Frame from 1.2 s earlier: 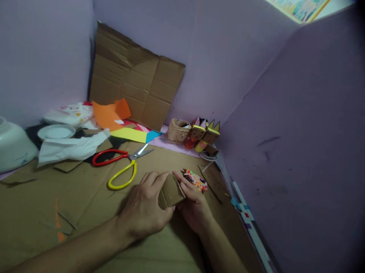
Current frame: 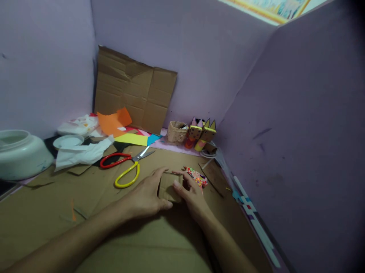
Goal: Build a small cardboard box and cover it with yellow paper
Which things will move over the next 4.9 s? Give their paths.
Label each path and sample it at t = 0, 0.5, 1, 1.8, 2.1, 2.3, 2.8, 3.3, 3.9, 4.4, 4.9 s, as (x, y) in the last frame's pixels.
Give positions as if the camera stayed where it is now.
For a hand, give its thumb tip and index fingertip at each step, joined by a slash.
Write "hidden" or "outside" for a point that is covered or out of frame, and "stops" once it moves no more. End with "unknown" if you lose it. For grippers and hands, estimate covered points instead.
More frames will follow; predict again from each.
small cardboard box: (171, 187) (174, 179) (183, 177) (189, 174) (192, 176) (189, 179) (188, 179) (187, 179) (184, 175) (171, 183) (167, 188)
scissors with red and yellow handles: (129, 164) (129, 164) (131, 162) (145, 176) (150, 181) (154, 185) (154, 185) (153, 187) (125, 164) (113, 168) (113, 168)
left hand: (169, 202)/(170, 170) (176, 194)/(171, 171) (136, 170)/(138, 158) unknown
right hand: (174, 181)/(173, 172) (185, 184)/(182, 165) (192, 175)/(188, 160) (200, 176)/(194, 159) (200, 182)/(197, 159) (196, 186)/(193, 161) (194, 188)/(191, 161) (194, 187)/(191, 162) (194, 183)/(189, 160) (169, 200)/(177, 176) (168, 203)/(174, 185)

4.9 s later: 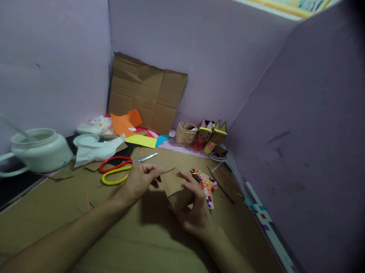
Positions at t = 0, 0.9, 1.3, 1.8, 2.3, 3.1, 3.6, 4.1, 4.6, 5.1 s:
small cardboard box: (176, 189) (172, 181) (196, 170) (189, 182) (177, 180) (173, 179) (174, 180) (174, 180) (173, 175) (168, 175)
left hand: (166, 169)/(162, 177) (170, 191)/(175, 166) (171, 182)/(162, 161) (146, 208)/(146, 186) (158, 188)/(165, 164) (164, 188)/(175, 162) (162, 176)/(168, 163) (168, 185)/(176, 171) (170, 181)/(166, 161) (166, 184)/(163, 159)
right hand: (177, 204)/(184, 186) (173, 195)/(171, 178) (191, 177)/(206, 167) (183, 189)/(195, 173) (170, 189)/(178, 172) unknown

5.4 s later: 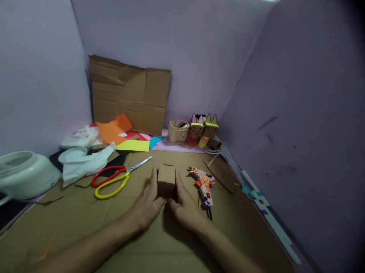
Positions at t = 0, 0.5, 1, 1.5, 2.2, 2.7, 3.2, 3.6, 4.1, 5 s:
left hand: (161, 197)/(153, 168) (164, 190)/(161, 165) (166, 182)/(168, 178) (164, 184)/(167, 179) (166, 180)/(164, 174) (167, 188)/(166, 172) (166, 192)/(163, 167) (167, 187)/(156, 166) (160, 176)/(158, 167) (139, 161)/(143, 159)
right hand: (171, 201)/(175, 169) (174, 196)/(173, 166) (175, 188)/(172, 172) (171, 194)/(173, 174) (180, 183)/(176, 175) (176, 195)/(180, 171) (176, 195)/(178, 172) (172, 194)/(174, 170) (172, 207)/(170, 170) (184, 195)/(183, 166)

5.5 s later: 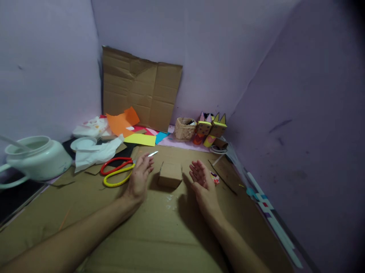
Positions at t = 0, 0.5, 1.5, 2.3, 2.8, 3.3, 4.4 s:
small cardboard box: (171, 174) (170, 176) (173, 177) (173, 177) (174, 180) (177, 177) (176, 181)
left hand: (149, 157)/(151, 153) (163, 161)/(162, 153) (173, 187)/(173, 160) (169, 185)/(171, 160) (171, 189)/(171, 161) (175, 181)/(171, 160) (173, 191)/(174, 169)
right hand: (190, 183)/(194, 160) (170, 187)/(180, 164) (176, 192)/(181, 163) (176, 189)/(181, 161) (175, 195)/(182, 165) (185, 178)/(181, 168) (178, 189)/(189, 161)

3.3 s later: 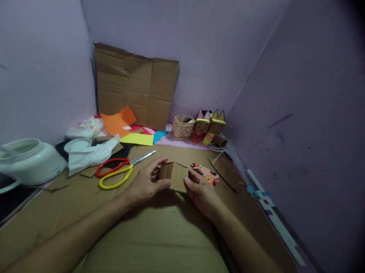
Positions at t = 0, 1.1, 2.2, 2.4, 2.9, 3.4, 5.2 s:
small cardboard box: (175, 177) (174, 181) (175, 175) (172, 175) (163, 184) (165, 185) (173, 176)
left hand: (172, 181)/(168, 160) (170, 192)/(172, 169) (168, 171)/(164, 160) (169, 175)/(167, 156) (156, 158)/(160, 154) (157, 162)/(158, 157) (137, 151)/(140, 145)
right hand: (182, 178)/(178, 168) (175, 190)/(186, 160) (175, 185)/(177, 169) (170, 196)/(167, 171) (177, 181)/(176, 165) (175, 178)/(174, 166) (192, 148)/(186, 145)

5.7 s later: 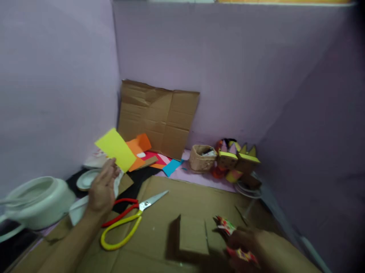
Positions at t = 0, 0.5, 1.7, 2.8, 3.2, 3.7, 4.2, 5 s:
small cardboard box: (193, 237) (193, 237) (193, 237) (191, 243) (189, 230) (182, 229) (182, 225) (189, 224)
yellow paper sheet: (116, 149) hidden (176, 222) (173, 217) (165, 202) (161, 195) (161, 194) (154, 186)
colorful patterned glue gun: (235, 241) (232, 247) outside stops
right hand: (230, 249)/(233, 257) outside (210, 237)/(217, 243) (190, 264)/(192, 207) (192, 261)/(190, 208) (177, 262)/(195, 205) (189, 254)/(193, 205) (202, 231)/(202, 232)

